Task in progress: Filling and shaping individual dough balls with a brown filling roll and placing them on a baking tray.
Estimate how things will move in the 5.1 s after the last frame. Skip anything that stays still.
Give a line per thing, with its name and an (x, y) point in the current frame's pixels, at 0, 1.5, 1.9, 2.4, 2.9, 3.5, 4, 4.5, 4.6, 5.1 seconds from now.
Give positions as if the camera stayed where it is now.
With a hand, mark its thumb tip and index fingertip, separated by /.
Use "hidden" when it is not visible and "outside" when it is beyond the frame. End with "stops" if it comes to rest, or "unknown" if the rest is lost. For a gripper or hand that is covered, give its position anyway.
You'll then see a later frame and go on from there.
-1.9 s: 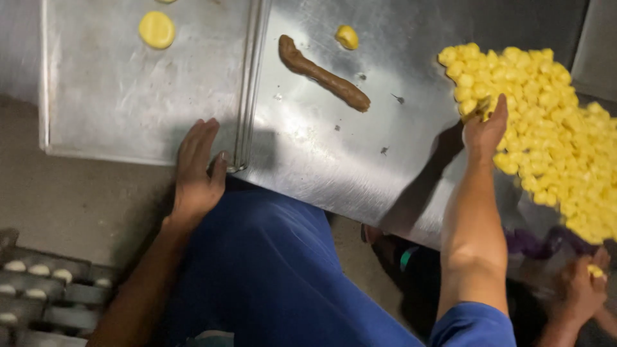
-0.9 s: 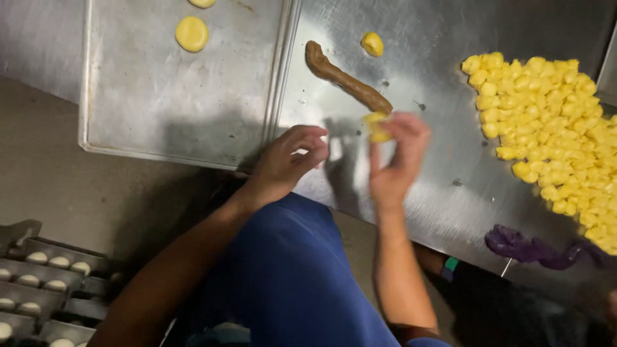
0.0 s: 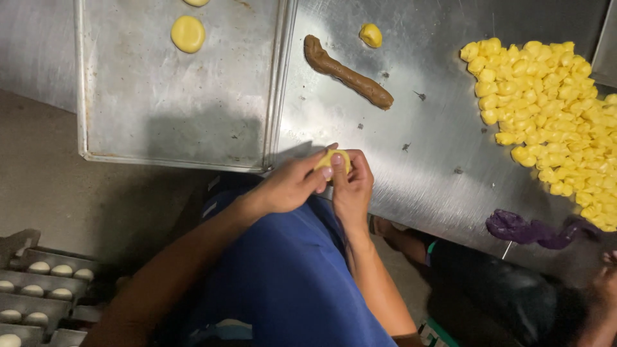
yellow dough ball: (334, 162) (320, 131) (329, 150) (330, 161) (346, 167) (322, 159) (327, 156) (329, 154) (329, 154) (323, 149)
piece of brown filling: hidden (332, 145) (327, 151) (330, 159) hidden hidden hidden hidden hidden hidden
left hand: (328, 169)/(338, 148) (312, 125)/(328, 125) (332, 152)/(338, 133) (324, 155)/(345, 142) (337, 174)/(345, 156) (321, 152)/(319, 154) (327, 152)/(324, 152) (315, 155)/(321, 140) (314, 159)/(316, 141) (310, 159)/(312, 146)
right hand: (336, 158)/(328, 158) (326, 157)/(334, 134) (330, 170)/(349, 137) (333, 177)/(355, 135) (353, 169)/(356, 160) (329, 156)/(328, 150) (325, 159)/(330, 155) (353, 126)/(360, 107) (339, 112)/(352, 87) (360, 125)/(363, 116)

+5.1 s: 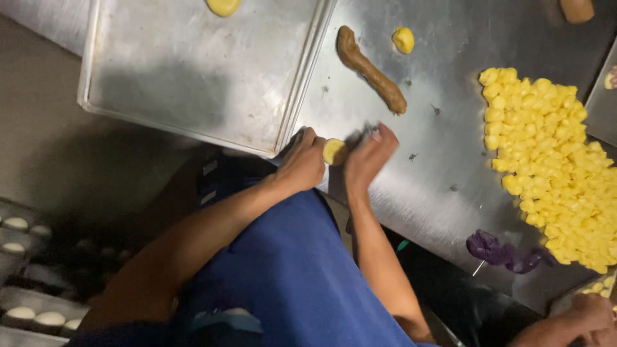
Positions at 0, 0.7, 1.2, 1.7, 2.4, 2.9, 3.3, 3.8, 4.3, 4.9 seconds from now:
yellow dough ball: (334, 151) (259, 98) (213, 52) (249, 72) stops
yellow dough ball: hidden hidden hidden hidden (490, 110) (433, 157) (362, 183) (364, 182) (316, 175) (312, 171)
left hand: (318, 158)/(323, 146) (251, 90)/(250, 83) (206, 46)/(199, 18) (276, 153)/(281, 131) (252, 187)/(249, 168) (375, 187)/(379, 158) (363, 182)/(372, 163) (361, 192)/(367, 170) (317, 170)/(320, 160) (313, 169)/(315, 157)
right hand: (376, 135)/(379, 126) (317, 133)/(311, 112) (368, 161)/(353, 150) (483, 156)/(491, 146) (481, 114)/(498, 112) (433, 160)/(429, 149) (357, 192)/(361, 177) (368, 178)/(360, 175) (403, 123)/(427, 113) (413, 119)/(417, 115)

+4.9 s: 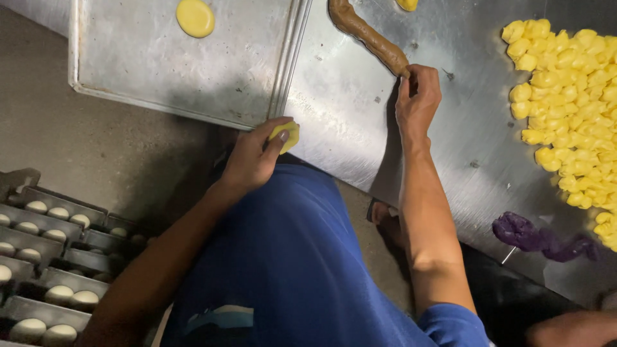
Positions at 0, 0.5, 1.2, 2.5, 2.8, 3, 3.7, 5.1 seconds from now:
yellow dough ball: (284, 136) (314, 123) (329, 142) hidden (331, 132) (330, 127) (315, 127) (199, 92)
piece of brown filling: (406, 72) (349, 128) (329, 144) hidden hidden hidden hidden hidden
left hand: (285, 134)/(289, 121) (313, 122)/(326, 110) (324, 137)/(342, 125) (332, 129)/(331, 119) (332, 123)/(331, 121) (328, 123)/(330, 121) (301, 142)/(304, 122) (202, 95)/(188, 63)
right hand: (405, 76)/(409, 69) (347, 143)/(357, 116) (333, 150)/(343, 132) (337, 128)/(338, 121) (330, 133)/(336, 127) (338, 132)/(339, 124) (329, 82)/(335, 63) (340, 127)/(322, 121)

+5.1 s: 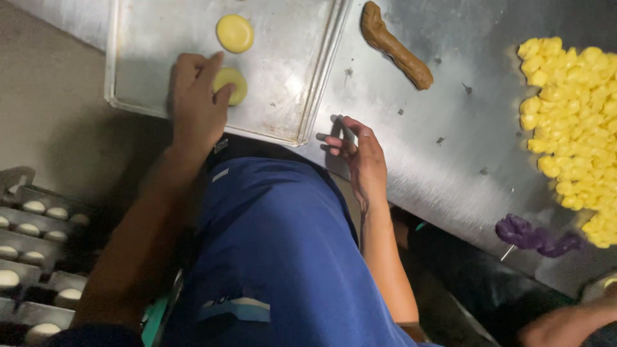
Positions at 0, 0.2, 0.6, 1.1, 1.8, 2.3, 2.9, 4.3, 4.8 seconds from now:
yellow dough ball: (229, 86) (248, 85) stops
yellow dough ball: hidden hidden hidden hidden (574, 100) (399, 149) (379, 154) (345, 121) (371, 139)
piece of brown filling: hidden hidden hidden hidden hidden hidden hidden (438, 109) (370, 142)
left hand: (231, 89)/(222, 56) (246, 101)/(223, 58) (251, 116)/(231, 66) (252, 133)/(242, 100) (264, 140)/(263, 112) (399, 150)/(401, 135) (383, 159)/(392, 138) (347, 127)/(356, 105) (377, 150)/(384, 122)
right hand: (367, 129)/(346, 121) (410, 142)/(389, 133) (493, 169)/(490, 163) (521, 123)/(543, 109) (576, 102)/(578, 101) (406, 160)/(400, 136) (378, 153)/(371, 148) (445, 118)/(448, 109) (372, 149)/(379, 140)

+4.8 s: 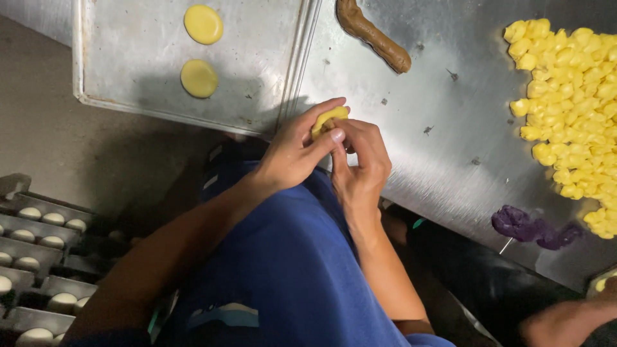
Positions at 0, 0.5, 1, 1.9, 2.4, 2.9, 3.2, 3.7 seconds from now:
yellow dough ball: (330, 121) (338, 138) (337, 149) (352, 145) (351, 131) (342, 125) (338, 123) (336, 120)
piece of brown filling: (330, 125) (339, 139) hidden hidden hidden hidden hidden hidden
left hand: (337, 133)/(345, 104) (338, 142)/(358, 114) (336, 148)/(342, 100) (349, 151)/(358, 137) (344, 126)/(344, 125) (340, 116)/(337, 101) (332, 119)/(335, 116) (319, 120)/(327, 108)
right hand: (331, 132)/(338, 122) (341, 144)/(352, 124) (337, 163)/(346, 134) (354, 150)/(362, 141) (349, 129)/(350, 122) (345, 129)/(347, 115) (339, 126)/(345, 121) (370, 97)/(381, 71)

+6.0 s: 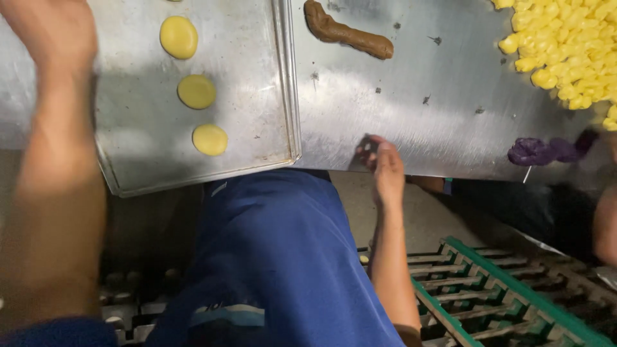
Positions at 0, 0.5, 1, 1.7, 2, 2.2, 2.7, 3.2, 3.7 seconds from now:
yellow dough ball: (509, 44) (509, 44) (541, 40) (386, 100) (359, 109) (338, 100) (379, 139) (389, 154) (349, 135)
small yellow dough scrap: hidden hidden hidden hidden (423, 160) (437, 136) (472, 77) stops
right hand: (385, 145)/(372, 140) (494, 75)/(510, 65) (548, 32)/(539, 37) (400, 120)/(392, 116) (417, 162)/(414, 153) (488, 167)/(486, 151) (387, 144)/(380, 129) (396, 153)/(386, 150) (404, 111)/(411, 92)

